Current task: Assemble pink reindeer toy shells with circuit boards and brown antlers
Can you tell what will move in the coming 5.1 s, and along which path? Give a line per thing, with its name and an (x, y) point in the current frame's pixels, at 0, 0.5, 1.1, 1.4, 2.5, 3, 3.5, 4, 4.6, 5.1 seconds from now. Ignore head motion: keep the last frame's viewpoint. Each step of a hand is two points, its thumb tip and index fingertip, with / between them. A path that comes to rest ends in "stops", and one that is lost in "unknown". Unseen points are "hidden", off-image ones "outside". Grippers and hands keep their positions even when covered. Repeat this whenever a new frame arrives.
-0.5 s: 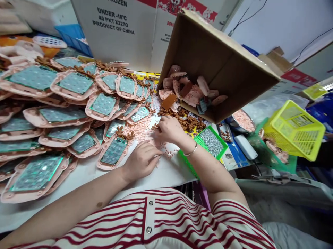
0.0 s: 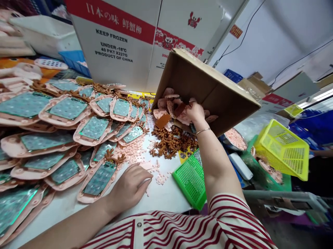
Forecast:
pink toy shell: (191, 102) (190, 113) (186, 138) (137, 204) (119, 217) outside (149, 240) outside outside outside
teal and brown circuit board: hidden hidden (182, 155) (153, 199) (140, 176) (142, 218) (144, 219) hidden hidden (151, 193)
small round black speaker: hidden hidden hidden (125, 209) (143, 204) (160, 193) (151, 182) (152, 192) (151, 189) (139, 186)
left hand: (148, 179)/(152, 179) (149, 180)/(153, 180) (145, 172)/(148, 163) (128, 189)/(152, 160) (111, 164)/(131, 144) (143, 189)/(158, 172) (147, 187)/(155, 178) (142, 185)/(157, 183) (145, 187)/(159, 185) (149, 187)/(148, 180)

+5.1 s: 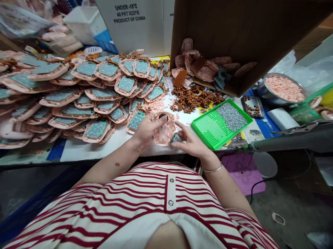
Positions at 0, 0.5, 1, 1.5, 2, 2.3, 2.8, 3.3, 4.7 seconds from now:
pink toy shell: (164, 130) (164, 147) (166, 148) (163, 147) (162, 153) (163, 149) (162, 142) stops
teal and brown circuit board: (176, 138) (184, 131) (173, 127) (182, 145) (177, 148) (178, 130) (165, 159) (166, 159) (176, 121)
small round black speaker: (163, 118) (167, 128) (170, 136) hidden hidden hidden hidden hidden hidden
left hand: (169, 116)/(170, 117) (173, 133)/(173, 136) (176, 144)/(177, 135) (170, 131)/(173, 133) (176, 138)/(174, 140) (174, 135)/(173, 137) (171, 130)/(171, 133) (167, 117)/(174, 128) (170, 128)/(175, 130)
right hand: (171, 142)/(174, 119) (179, 135)/(177, 131) (174, 126)/(171, 125) (184, 144)/(181, 146) (178, 147)/(175, 148) (179, 128)/(179, 129) (182, 155)/(169, 155) (168, 130)/(168, 130) (179, 118)/(181, 111)

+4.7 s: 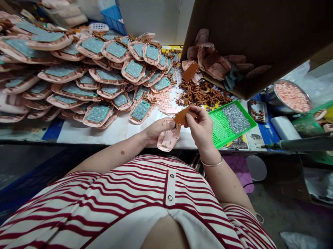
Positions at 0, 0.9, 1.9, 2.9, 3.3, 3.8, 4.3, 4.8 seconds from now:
teal and brown circuit board: (183, 116) (187, 120) (182, 122) (184, 124) (176, 135) (175, 136) (174, 135) (173, 134)
left hand: (177, 122)/(180, 125) (180, 128)/(181, 127) (180, 132)/(177, 131) (179, 131)/(180, 127) (177, 131)/(179, 127) (178, 130)/(179, 125) (178, 129)/(179, 123) (173, 130)/(178, 122)
right hand: (186, 114)/(188, 107) (186, 124)/(191, 112) (187, 118)/(183, 112) (188, 125)/(184, 121) (183, 144)/(174, 138) (180, 145)/(172, 139) (179, 144)/(173, 136) (178, 143)/(173, 135)

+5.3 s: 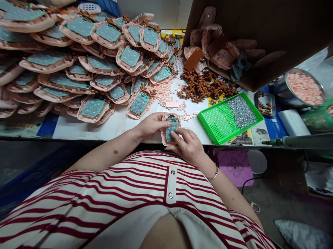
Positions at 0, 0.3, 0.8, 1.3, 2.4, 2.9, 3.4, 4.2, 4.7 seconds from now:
pink toy shell: (171, 129) (171, 132) (170, 132) (170, 127) (172, 126) (173, 126) (190, 133) (196, 135) (196, 134)
teal and brown circuit board: (172, 131) (172, 134) (170, 134) (171, 127) (172, 126) (173, 127) (190, 134) (196, 136) (196, 135)
small round black speaker: (171, 118) (172, 121) hidden hidden (176, 116) (177, 116) (196, 124) (201, 128) (201, 128)
gray electric screwdriver: (306, 142) (306, 142) (306, 142) (306, 142) (306, 142) (306, 142) (304, 131) (300, 115) (294, 114)
left hand: (174, 124)/(179, 119) (176, 126)/(179, 121) (176, 125)/(173, 125) (179, 128)/(180, 116) (180, 128)/(181, 118) (181, 128)/(180, 118) (198, 137)/(200, 127) (205, 138)/(204, 131) (205, 138)/(205, 130)
right hand: (168, 147)/(170, 132) (168, 146)/(173, 120) (165, 145)/(172, 121) (170, 138)/(175, 115) (177, 129)/(178, 112) (176, 130)/(178, 112) unknown

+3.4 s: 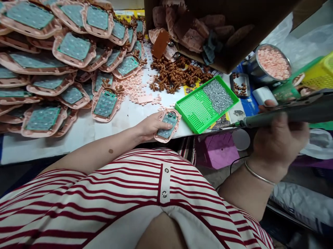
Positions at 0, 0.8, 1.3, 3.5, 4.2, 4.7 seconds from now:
pink toy shell: (167, 125) (174, 126) (174, 126) (171, 129) stops
teal and brown circuit board: (167, 127) (174, 127) (174, 127) (172, 130) stops
small round black speaker: (171, 115) (179, 118) (178, 118) (176, 119) stops
gray electric screwdriver: (264, 109) (262, 94) (257, 93) hidden (266, 105) (266, 109)
left hand: (174, 129)/(177, 117) (182, 128)/(183, 120) (183, 128)/(183, 120) (179, 131)/(179, 124) stops

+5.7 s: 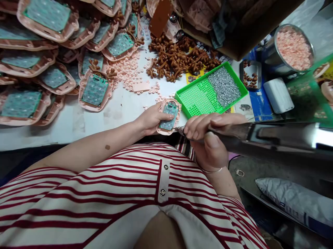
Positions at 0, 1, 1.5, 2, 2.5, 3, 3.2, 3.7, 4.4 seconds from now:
pink toy shell: (169, 116) (167, 116) (167, 117) (168, 117) (137, 94) (137, 102) (139, 107) (134, 101) (126, 115)
teal and brown circuit board: (169, 117) (167, 117) (168, 117) (168, 118) (137, 96) (137, 103) (139, 108) (134, 102) (124, 116)
small round black speaker: (171, 104) (169, 105) (169, 105) (170, 105) (138, 77) (141, 86) (143, 92) (137, 86) (129, 100)
gray electric screwdriver: (265, 138) (257, 143) (265, 140) (271, 138) (277, 136) (318, 97) outside stops
brown plastic antler: hidden hidden hidden hidden hidden hidden hidden (178, 68) (136, 91)
brown plastic antler: hidden hidden hidden hidden hidden hidden hidden (177, 81) (145, 115)
left hand: (177, 119)/(178, 107) (175, 119)/(176, 105) (175, 119)/(177, 107) (175, 119)/(176, 107) (146, 93)/(146, 81) (143, 101)/(147, 89) (144, 108)/(151, 97) (139, 101)/(146, 91) (124, 119)/(138, 112)
right hand: (206, 135)/(215, 126) (190, 133)/(195, 128) unknown

